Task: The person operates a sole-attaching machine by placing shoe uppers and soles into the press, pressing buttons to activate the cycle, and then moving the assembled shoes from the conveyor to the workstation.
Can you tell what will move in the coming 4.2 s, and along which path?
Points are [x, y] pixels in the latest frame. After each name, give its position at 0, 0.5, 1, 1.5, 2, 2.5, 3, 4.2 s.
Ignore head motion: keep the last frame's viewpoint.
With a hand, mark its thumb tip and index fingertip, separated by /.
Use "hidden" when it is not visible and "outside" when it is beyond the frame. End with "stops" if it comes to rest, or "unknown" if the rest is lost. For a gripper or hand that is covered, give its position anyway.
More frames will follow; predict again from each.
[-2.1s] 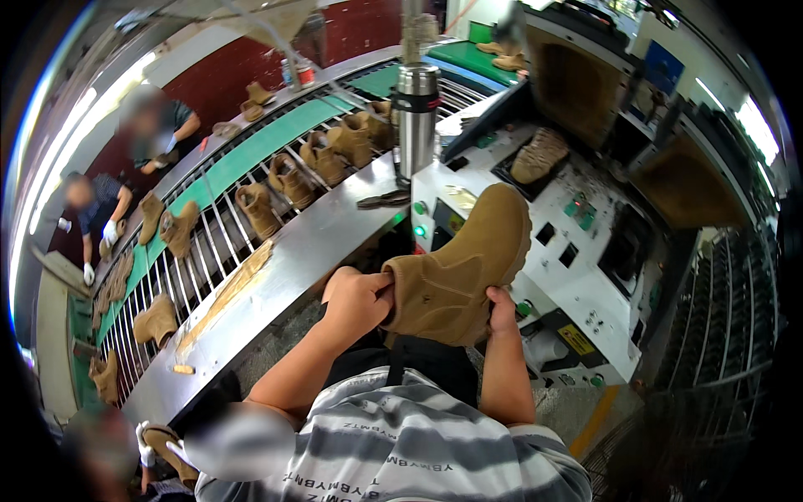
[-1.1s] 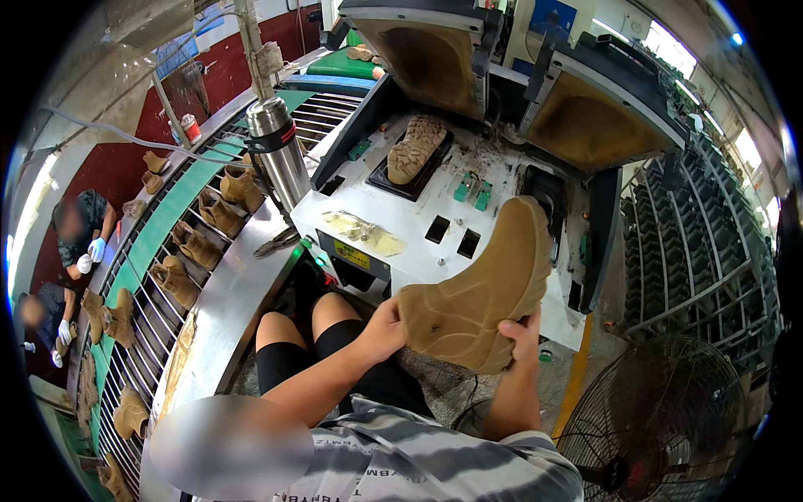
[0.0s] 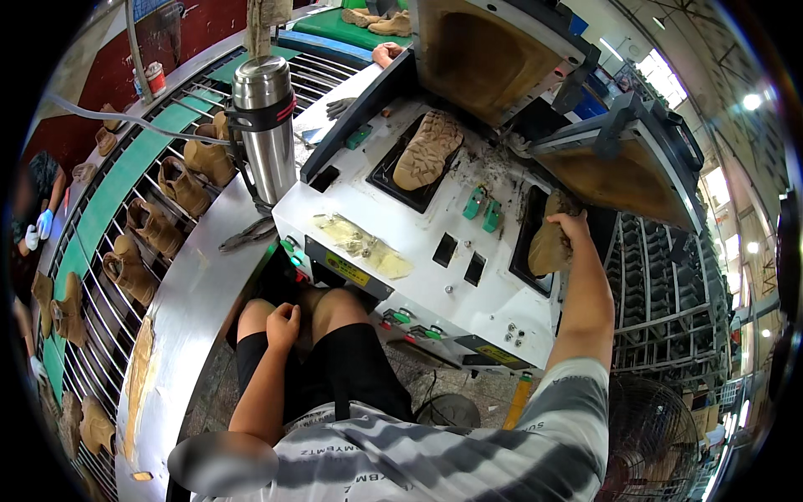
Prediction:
tan suede boot: [428, 151] [428, 151] [428, 151] [428, 151] [428, 151] [428, 151] [428, 151] [356, 213]
left hand: [297, 307]/[294, 312] [299, 312]/[295, 317] [400, 348]/[399, 345] [512, 476]/[548, 457] unknown
right hand: [554, 218]/[586, 208] [538, 233]/[554, 221] [547, 371]/[541, 370] [467, 367]/[462, 372] [393, 359]/[391, 366] [370, 360]/[371, 370] [385, 265]/[388, 263] [333, 242]/[357, 223]

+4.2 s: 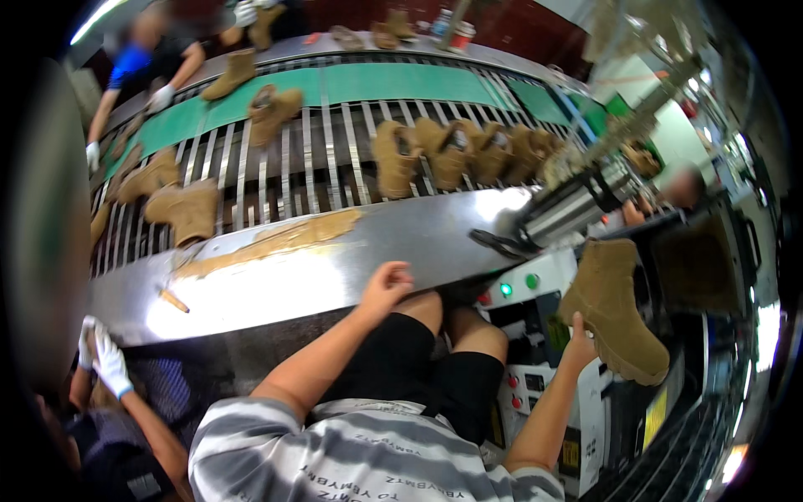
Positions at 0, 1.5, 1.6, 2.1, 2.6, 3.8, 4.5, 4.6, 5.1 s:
tan suede boot: [612, 311] [349, 158] stops
tan suede boot: [274, 113] [283, 110] [286, 110] [288, 162] [379, 344] [641, 305] [638, 295] stops
left hand: [408, 286]/[407, 266] [269, 116]/[260, 110] [271, 115]/[264, 116] [277, 120]/[263, 134] [381, 359]/[362, 363] [368, 269]/[365, 276] [366, 265]/[362, 272] stops
right hand: [577, 313]/[592, 312] [357, 280]/[360, 282] [356, 280]/[361, 283] [346, 276]/[347, 274] [411, 323]/[368, 313] [658, 289]/[667, 301] [621, 287]/[640, 286] stops

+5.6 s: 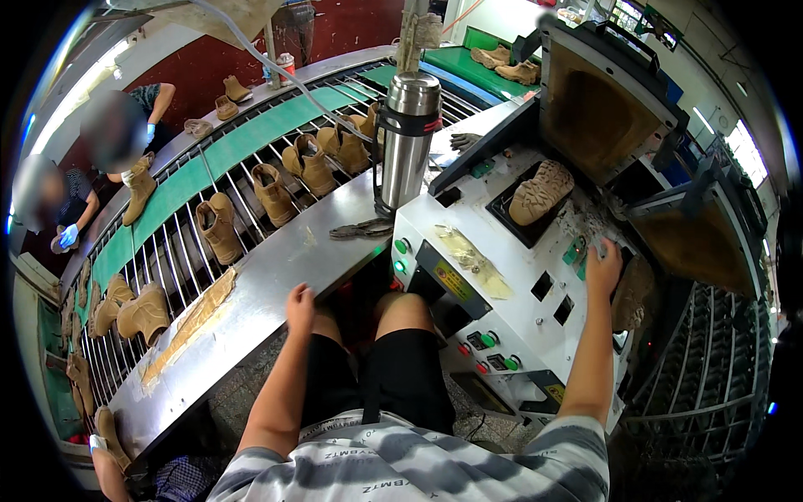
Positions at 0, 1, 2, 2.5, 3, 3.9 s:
tan suede boot: [634, 294] [653, 308] [192, 263] [203, 240] stops
left hand: [306, 289]/[304, 286] [350, 302]/[358, 302] [184, 278]/[182, 270] [211, 251]/[195, 247] [161, 314]/[167, 313] [169, 314]/[173, 317]
right hand: [593, 246]/[602, 239] [627, 326]/[660, 333] [398, 358]/[402, 353] [403, 355]/[406, 357] [404, 352]/[407, 353] [418, 348]/[419, 350]

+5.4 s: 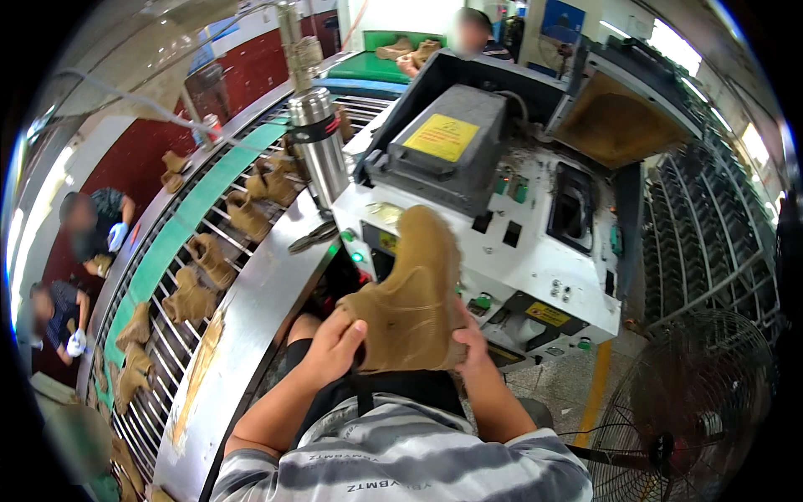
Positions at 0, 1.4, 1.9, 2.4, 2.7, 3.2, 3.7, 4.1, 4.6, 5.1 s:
tan suede boot: hidden hidden [449, 148] [449, 148] [479, 149] [476, 147] [262, 267] [173, 352] [188, 312] [192, 301]
tan suede boot: [408, 301] [579, 200] [570, 201] stops
left hand: [361, 320]/[372, 312] [379, 321]/[381, 326] [470, 315]/[470, 318] [279, 325]/[282, 327] [287, 335]/[286, 334] [284, 336]/[284, 336] [234, 322]/[251, 293] [174, 365]/[176, 359] [197, 324]/[178, 316] [146, 312]/[148, 339]
right hand: [457, 334]/[444, 292] [577, 230]/[588, 220] [589, 352]/[582, 358] [394, 245]/[392, 232] [456, 143]/[487, 132] [450, 178]/[495, 161] [290, 288]/[290, 266] [284, 332]/[284, 330] [241, 350]/[242, 347] [240, 353]/[241, 350]

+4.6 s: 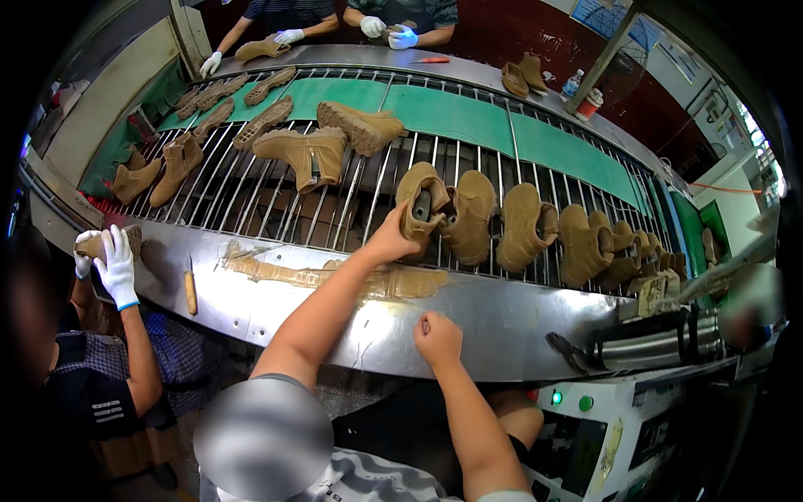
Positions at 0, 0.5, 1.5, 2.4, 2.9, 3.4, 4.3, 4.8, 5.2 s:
tan suede boot: [420, 208] [477, 224] stops
tan suede boot: [361, 128] [359, 123] [597, 430] [664, 435] [670, 430] [674, 431] [674, 435] [675, 447] [675, 447]
left hand: [418, 241]/[409, 201] [375, 128]/[342, 143] [529, 443]/[538, 436] [451, 335]/[452, 340] [451, 328]/[450, 333] [448, 323]/[447, 327] [446, 317]/[444, 322] [527, 363]/[521, 349] [550, 390]/[550, 390]
right hand: [420, 323]/[424, 322] [417, 328]/[423, 330] [593, 441]/[590, 411] [678, 421]/[677, 431] [678, 416]/[674, 428] [661, 422]/[674, 432] [660, 424]/[673, 426] [641, 474]/[656, 473] outside

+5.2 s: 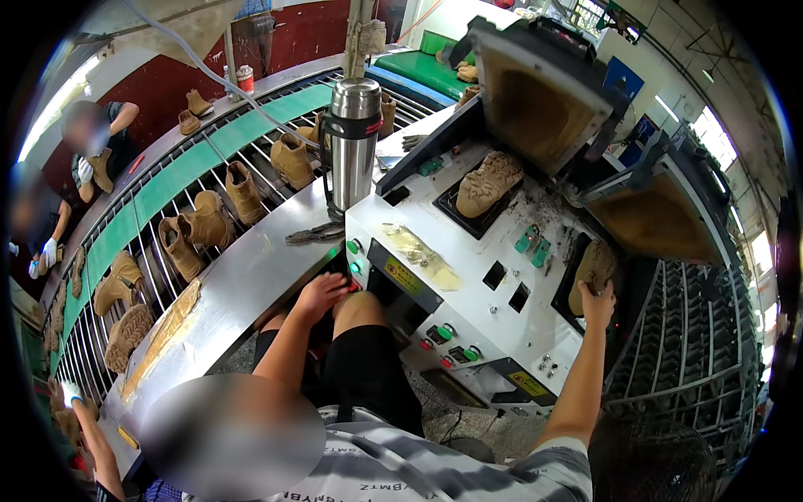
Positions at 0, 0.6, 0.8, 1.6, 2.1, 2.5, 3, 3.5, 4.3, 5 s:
tan suede boot: [592, 276] [618, 304] [598, 314] [145, 291] [161, 255] [168, 256] stops
tan suede boot: [128, 336] [128, 336] [128, 336] [128, 336] [128, 336] [144, 326] [129, 332] [217, 339] [612, 275] [592, 279]
left hand: [329, 274]/[340, 274] [307, 312]/[314, 311] [323, 327]/[331, 325] [136, 312]/[143, 300] [178, 265]/[156, 263] [128, 312]/[120, 315] [117, 319]/[111, 325] [169, 325]/[178, 344] [283, 334]/[282, 340] [372, 343]/[368, 345]
right hand: [584, 286]/[612, 279] [581, 315]/[612, 322] [544, 317]/[565, 316] [307, 346]/[309, 343] [225, 338]/[226, 336] [205, 340]/[212, 336] [199, 334]/[207, 331] [257, 351]/[249, 318] [618, 268]/[645, 255] [580, 322]/[594, 313]

